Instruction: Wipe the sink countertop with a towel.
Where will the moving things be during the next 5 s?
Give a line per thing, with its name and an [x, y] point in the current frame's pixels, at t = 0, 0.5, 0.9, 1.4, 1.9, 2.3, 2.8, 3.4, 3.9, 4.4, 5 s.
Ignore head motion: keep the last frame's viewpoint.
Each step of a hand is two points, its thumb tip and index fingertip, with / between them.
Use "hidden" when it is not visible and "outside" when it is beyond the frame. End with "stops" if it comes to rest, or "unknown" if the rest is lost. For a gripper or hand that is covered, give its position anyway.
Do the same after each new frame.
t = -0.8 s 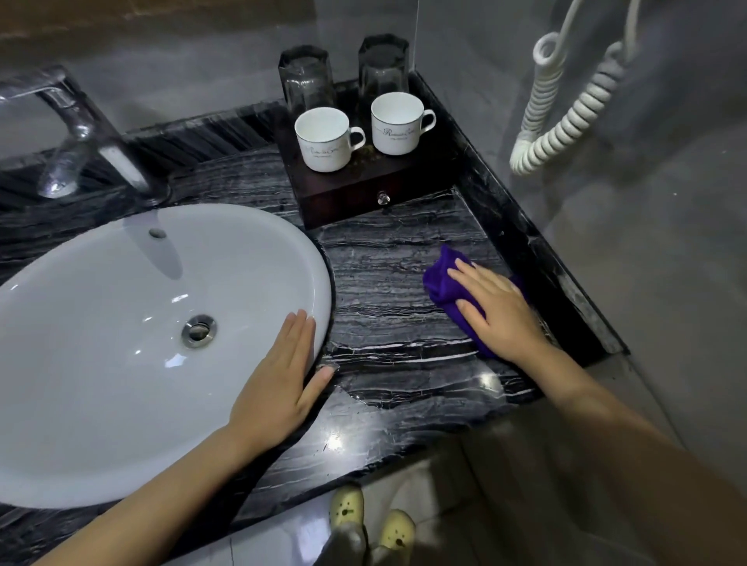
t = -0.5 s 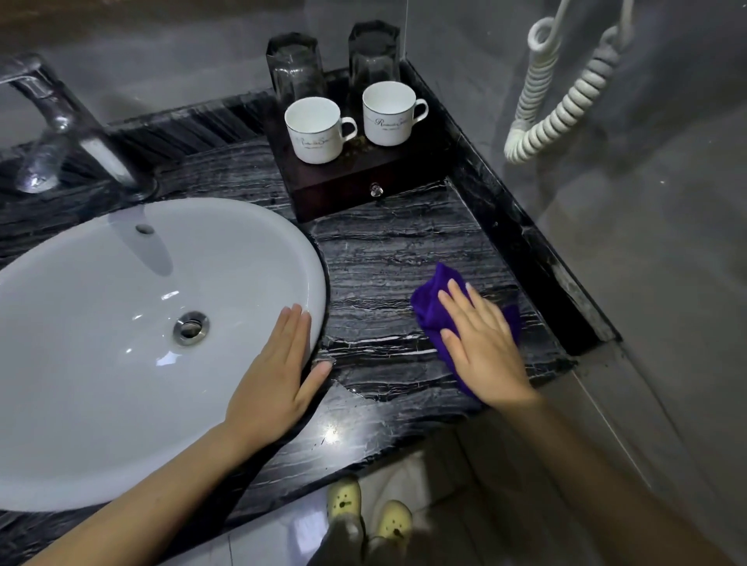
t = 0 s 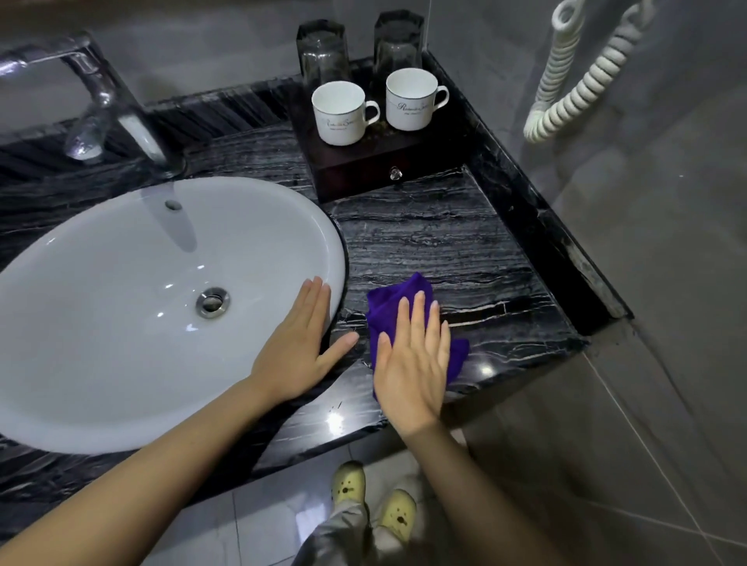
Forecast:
purple towel: [409, 330] [363, 337] [331, 358] [336, 346] [337, 346] [294, 398] [203, 459] [189, 453] [159, 471] [143, 476] outside
left hand: [356, 339]/[325, 279] [332, 323]/[320, 284] [246, 391]/[242, 330] [252, 387]/[257, 327] [259, 372]/[255, 325] [148, 436]/[150, 373] [94, 449]/[111, 383] [51, 432]/[64, 395] [57, 437]/[59, 392] outside outside
right hand: [386, 335]/[408, 304] [326, 353]/[361, 324] [304, 398]/[328, 308] [288, 370]/[343, 301] [296, 360]/[336, 304] [272, 406]/[294, 369] [167, 483]/[202, 432] [162, 434]/[191, 402] [169, 477]/[166, 430] [120, 522]/[120, 460] outside

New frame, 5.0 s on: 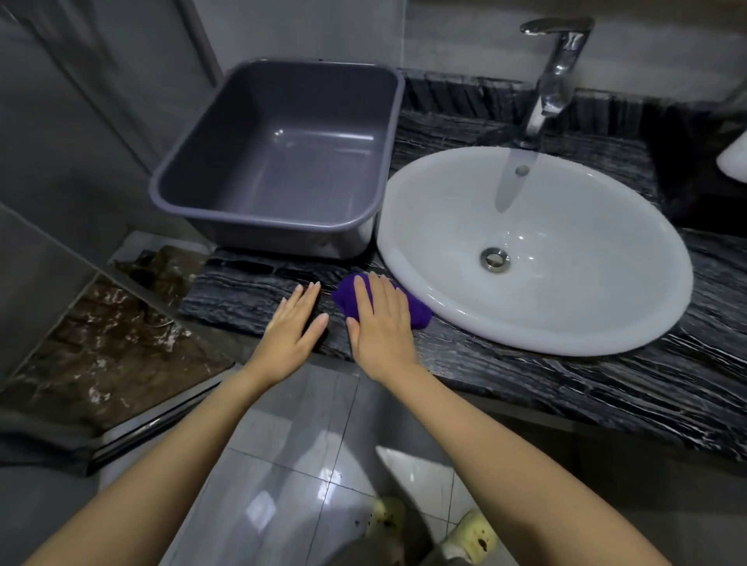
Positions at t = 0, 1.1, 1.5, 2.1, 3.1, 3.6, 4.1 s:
purple towel: [376, 301] [367, 313] [400, 339] [333, 319] [317, 308] [316, 308] [321, 323]
left hand: [330, 315]/[319, 283] [340, 315]/[345, 289] [289, 319]/[282, 286] [321, 302]/[315, 283] [283, 300]/[276, 291] [281, 310]/[265, 289] [292, 340]/[270, 312]
right hand: [352, 321]/[362, 287] [386, 332]/[377, 284] [415, 365]/[395, 323] [338, 345]/[366, 303] [350, 288]/[368, 272] [350, 310]/[362, 282] [348, 341]/[353, 297]

